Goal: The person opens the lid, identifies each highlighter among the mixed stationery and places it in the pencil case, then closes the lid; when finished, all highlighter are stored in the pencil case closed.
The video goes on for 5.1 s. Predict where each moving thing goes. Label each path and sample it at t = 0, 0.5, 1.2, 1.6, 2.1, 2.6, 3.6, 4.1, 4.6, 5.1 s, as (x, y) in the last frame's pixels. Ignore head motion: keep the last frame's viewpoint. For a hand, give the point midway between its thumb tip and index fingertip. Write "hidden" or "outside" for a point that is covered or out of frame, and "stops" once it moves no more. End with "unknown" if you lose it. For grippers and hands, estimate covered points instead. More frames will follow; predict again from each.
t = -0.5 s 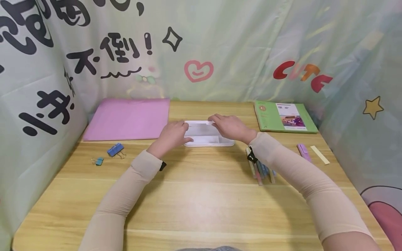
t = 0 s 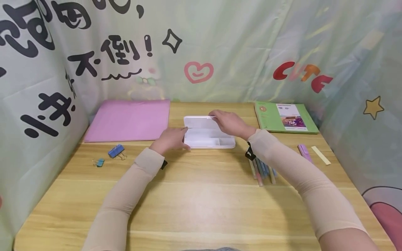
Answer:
pale yellow highlighter: (252, 168) (252, 168) (252, 168) (252, 168) (252, 168) (252, 168) (249, 162) (242, 149) (217, 135) (211, 137)
right hand: (214, 118) (215, 114) (215, 112) (214, 108) (215, 112) (225, 110) (254, 167) (248, 153) (223, 135) (219, 138)

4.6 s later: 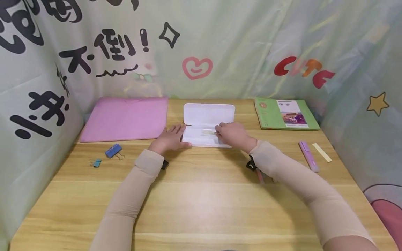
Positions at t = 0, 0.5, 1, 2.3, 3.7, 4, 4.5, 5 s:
pink highlighter: (259, 171) (259, 171) (259, 171) (237, 145) (215, 135) stops
right hand: (223, 134) (219, 136) (247, 138) (236, 143) (217, 135) (228, 137) (266, 159) (261, 166)

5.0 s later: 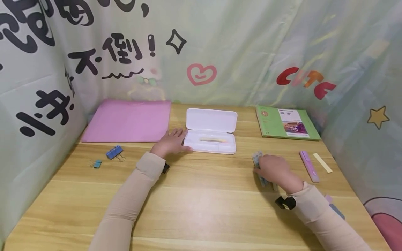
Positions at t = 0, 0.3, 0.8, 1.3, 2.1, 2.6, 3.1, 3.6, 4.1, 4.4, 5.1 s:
teal highlighter: (259, 171) (257, 168) (246, 153) (222, 138) (216, 137) stops
lavender-blue highlighter: (265, 169) (265, 169) (265, 169) (265, 169) (265, 169) (265, 169) (265, 169) (263, 168) (257, 163) (248, 149) (219, 135)
right hand: (263, 172) (262, 171) (252, 157) (230, 140) (225, 139) (243, 139) (269, 157) (266, 167) (259, 160) (252, 150) (223, 135)

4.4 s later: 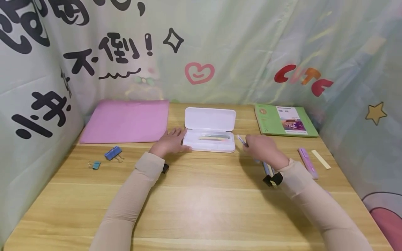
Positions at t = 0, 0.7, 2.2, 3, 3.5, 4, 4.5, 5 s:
lavender-blue highlighter: (247, 147) (218, 134) (217, 134) (217, 134) (217, 134) hidden hidden hidden
blue highlighter: (266, 167) (266, 167) (266, 167) (255, 152) (228, 135) (216, 135) (214, 136) (213, 136)
right hand: (251, 148) (222, 134) (272, 158) (260, 156) (233, 138) (220, 136) (222, 136) (239, 138)

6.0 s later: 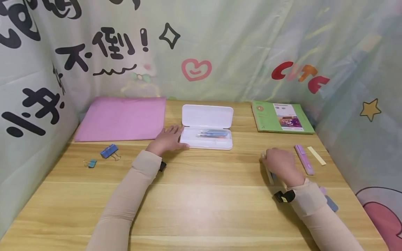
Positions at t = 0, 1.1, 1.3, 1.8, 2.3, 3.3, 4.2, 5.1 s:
yellow highlighter: (268, 169) (221, 128) (215, 128) (210, 130) stops
gray-blue highlighter: (273, 169) (273, 169) (273, 169) (273, 169) (273, 169) (273, 169) (270, 164) (224, 134)
right hand: (270, 162) (221, 131) (214, 129) (212, 130) (219, 129) (276, 150) (272, 154) (224, 133)

